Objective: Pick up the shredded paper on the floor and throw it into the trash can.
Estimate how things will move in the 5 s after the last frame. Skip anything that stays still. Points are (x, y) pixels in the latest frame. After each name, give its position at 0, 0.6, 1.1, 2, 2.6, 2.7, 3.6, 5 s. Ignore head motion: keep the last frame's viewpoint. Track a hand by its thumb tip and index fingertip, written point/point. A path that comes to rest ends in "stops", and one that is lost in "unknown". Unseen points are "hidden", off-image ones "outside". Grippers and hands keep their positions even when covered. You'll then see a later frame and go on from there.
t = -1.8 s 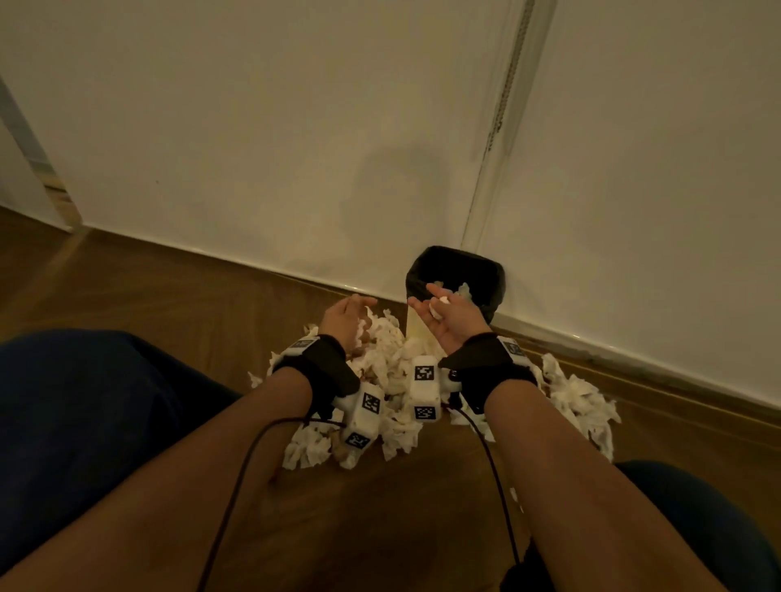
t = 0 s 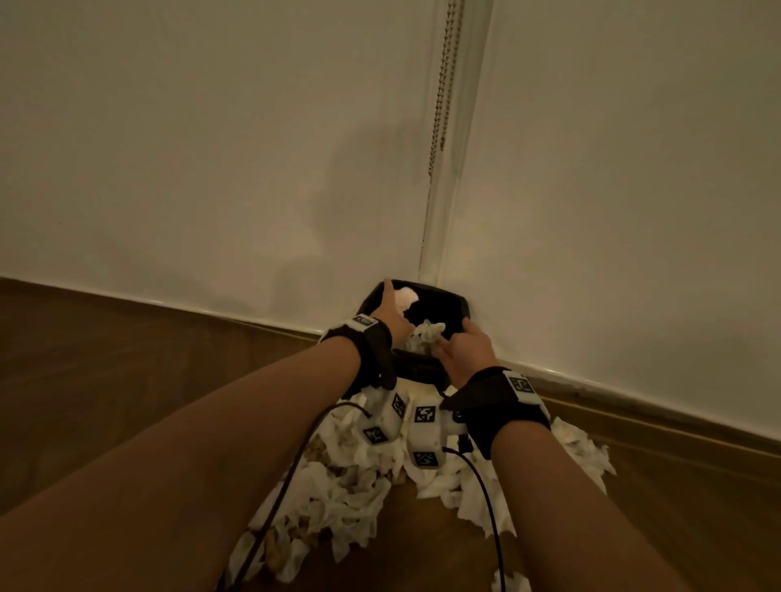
wad of white shredded paper: hidden hidden hidden (205, 475) (217, 477) (221, 471) (272, 443) hidden
bunch of white and brown paper scraps: hidden hidden hidden hidden (298, 492) (302, 485) (344, 385) (440, 319)
left hand: (410, 324)/(385, 280) (311, 411)/(326, 407) (270, 519)/(289, 500) (178, 476)/(201, 464) (221, 483)/(219, 468) (221, 489)/(223, 464) (281, 443)/(295, 429) (357, 336)/(367, 321)
right hand: (444, 344)/(452, 323) (400, 364)/(391, 360) (355, 448)/(341, 450) (272, 533)/(283, 517) (292, 507)/(294, 496) (293, 499)/(305, 481) (352, 401)/(347, 380) (453, 317)/(458, 319)

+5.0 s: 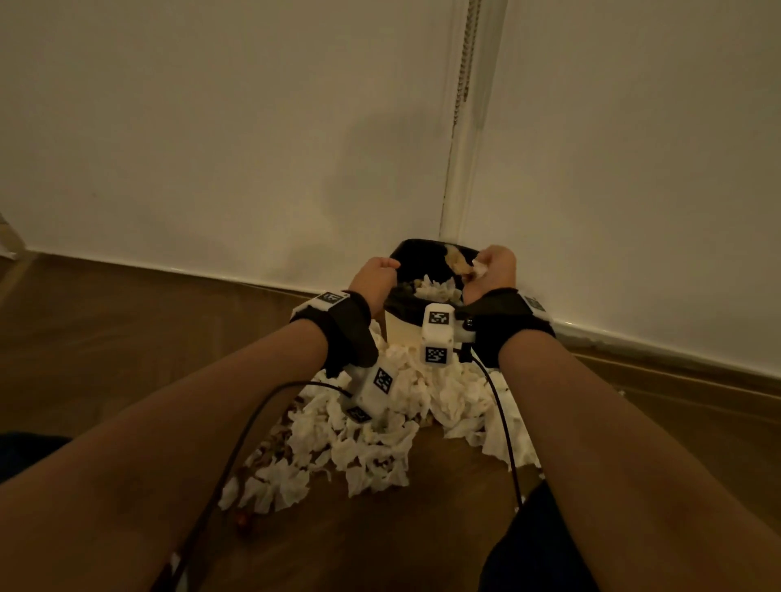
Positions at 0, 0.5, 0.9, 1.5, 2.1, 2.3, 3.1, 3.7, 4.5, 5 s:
bunch of white and brown paper scraps: (465, 264) (439, 287) hidden hidden hidden hidden hidden hidden hidden hidden
red-orange paper scrap: (243, 521) (243, 521) (243, 521) (243, 521) (243, 521) (237, 516) (216, 497) (211, 492) (265, 390) (380, 277)
wad of white shredded paper: hidden hidden hidden hidden (270, 484) (270, 484) (263, 470) (257, 460) (332, 379) (470, 283)
left hand: (389, 280)/(396, 269) (406, 263)/(411, 242) (391, 263)/(385, 247) (264, 396)/(279, 389) (234, 493)/(223, 471) (258, 518)/(233, 470) (211, 503)/(219, 500) (211, 501)/(212, 500) (277, 400)/(267, 398) (385, 287)/(377, 286)
right hand: (477, 261)/(484, 260) (473, 261)/(477, 267) (481, 276)/(475, 273) (356, 366)/(349, 370) (276, 464)/(278, 449) (270, 481)/(266, 457) (253, 503)/(238, 483) (256, 466)/(253, 459) (347, 356)/(331, 372) (471, 285)/(459, 276)

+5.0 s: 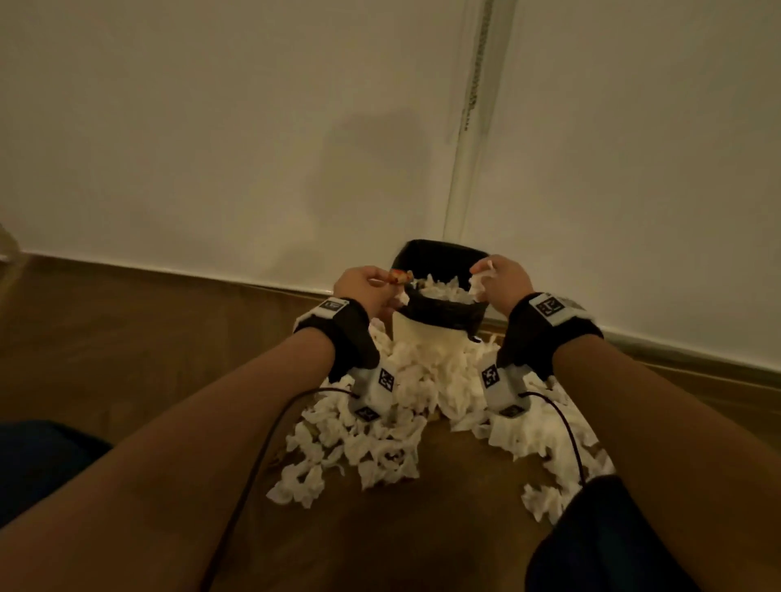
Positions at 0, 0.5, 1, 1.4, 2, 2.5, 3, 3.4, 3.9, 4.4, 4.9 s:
red-orange paper scrap: (399, 277) (438, 268) hidden hidden hidden hidden hidden hidden hidden hidden hidden
wad of white shredded paper: hidden hidden hidden hidden (314, 482) (306, 475) (279, 459) (274, 470) (299, 419) (389, 324) (435, 268)
small white paper scrap: hidden hidden hidden hidden hidden hidden hidden hidden (343, 406) (428, 293) (471, 287)
left hand: (401, 287)/(395, 286) (431, 266)/(433, 266) (401, 269)/(406, 255) (333, 360)/(340, 350) (309, 492)/(317, 469) (309, 472)/(305, 471) (285, 443)/(289, 471) (279, 463)/(295, 457) (286, 423)/(301, 419) (395, 330)/(386, 314) (450, 270)/(448, 268)
right hand: (482, 283)/(469, 275) (486, 272)/(485, 259) (463, 280)/(458, 263) (377, 310)/(387, 329) (328, 407)/(328, 415) (333, 445)/(330, 447) (328, 464)/(331, 441) (331, 460)/(335, 459) (345, 405)/(339, 405) (436, 298)/(436, 297) (483, 282)/(475, 278)

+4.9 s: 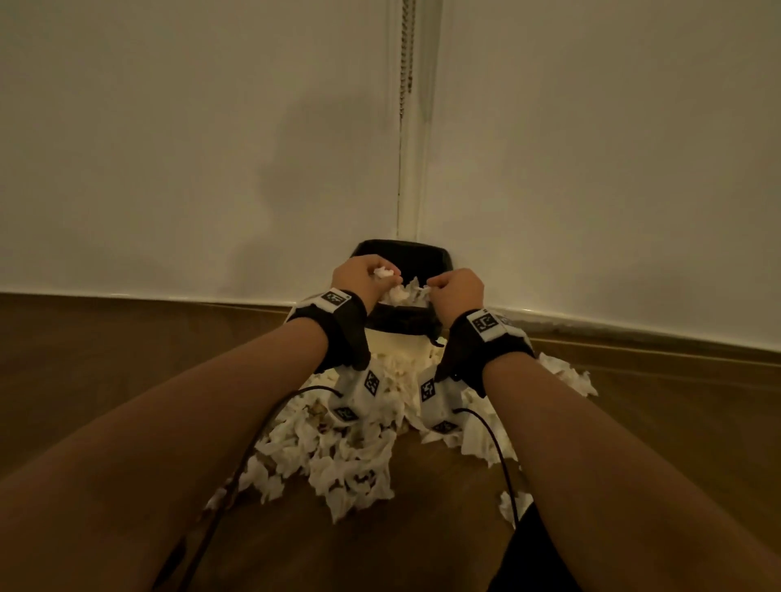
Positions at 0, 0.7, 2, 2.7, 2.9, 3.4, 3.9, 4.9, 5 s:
wad of white shredded paper: hidden hidden (304, 425) (245, 415) (244, 429) (236, 432) (248, 380) (360, 301) (377, 292)
wad of white shredded paper: hidden hidden hidden (299, 427) (297, 427) (291, 427) (328, 373) (448, 291) (453, 286)
left hand: (400, 274)/(398, 272) (339, 292)/(356, 293) (291, 460)/(299, 440) (257, 409)/(247, 411) (252, 436)/(233, 418) (219, 429)/(233, 419) (242, 385)/(249, 380) (352, 308)/(346, 290) (365, 295)/(375, 289)
right hand: (438, 284)/(430, 280) (391, 287)/(396, 302) (312, 385)/(313, 388) (291, 437)/(297, 410) (286, 472)/(281, 431) (297, 424)/(295, 420) (323, 356)/(328, 358) (462, 265)/(450, 280) (463, 253)/(450, 273)

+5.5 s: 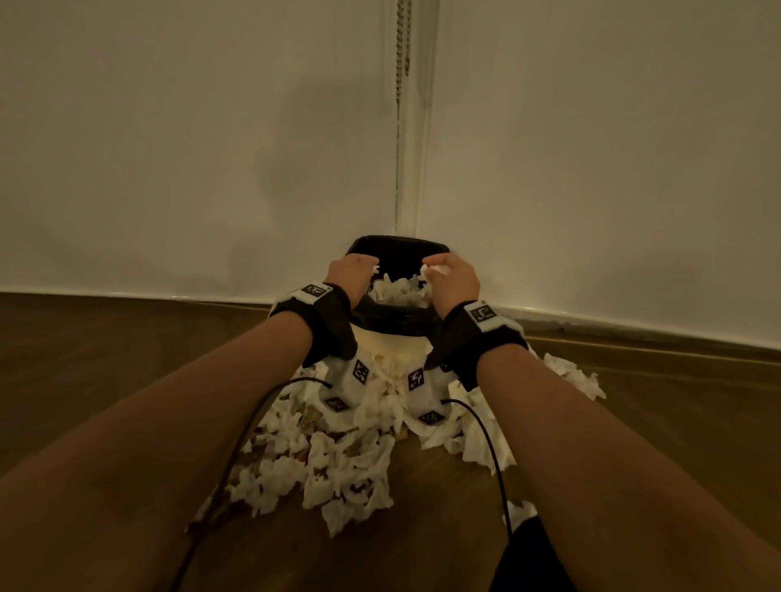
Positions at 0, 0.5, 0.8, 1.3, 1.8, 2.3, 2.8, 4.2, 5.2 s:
wad of white shredded paper: hidden hidden hidden (288, 471) (299, 458) (246, 446) (237, 445) (237, 428) (377, 284)
wad of white shredded paper: hidden hidden hidden hidden hidden hidden (308, 460) (343, 405) (435, 281)
left hand: (371, 263)/(375, 264) (363, 263)/(378, 261) (294, 328)/(321, 325) (280, 476)/(293, 459) (285, 478)/(296, 470) (229, 439)/(248, 417) (242, 453)/(236, 427) (238, 436)/(246, 415) (365, 280)/(368, 262)
right hand: (431, 267)/(423, 262) (429, 270)/(421, 262) (392, 287)/(383, 301) (324, 397)/(305, 412) (336, 422)/(326, 429) (303, 503)/(303, 449) (315, 440)/(304, 450) (324, 393)/(317, 389) (440, 278)/(432, 263)

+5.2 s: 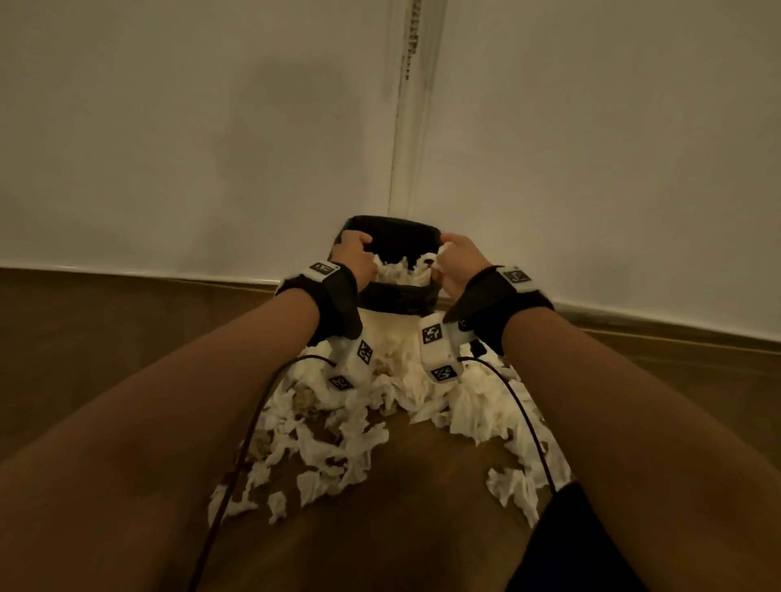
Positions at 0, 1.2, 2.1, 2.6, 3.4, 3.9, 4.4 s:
wad of white shredded paper: (433, 260) (420, 271) hidden hidden hidden hidden hidden
small white paper scrap: (277, 505) (277, 505) (277, 505) (277, 505) (277, 505) (269, 480) (262, 463)
bunch of white shredded paper: hidden hidden hidden hidden (341, 427) (349, 424) (353, 406)
left hand: (365, 257)/(367, 240) (329, 311)/(349, 305) (216, 491)/(217, 470) (202, 508)/(200, 484) (285, 511)/(258, 473) (267, 487)/(252, 467) (254, 466)/(260, 458)
right hand: (439, 258)/(430, 243) (430, 270)/(417, 262) (303, 500)/(289, 444) (306, 456)/(301, 453) (342, 385)/(339, 406) (356, 410)/(348, 417) (352, 388)/(340, 401)

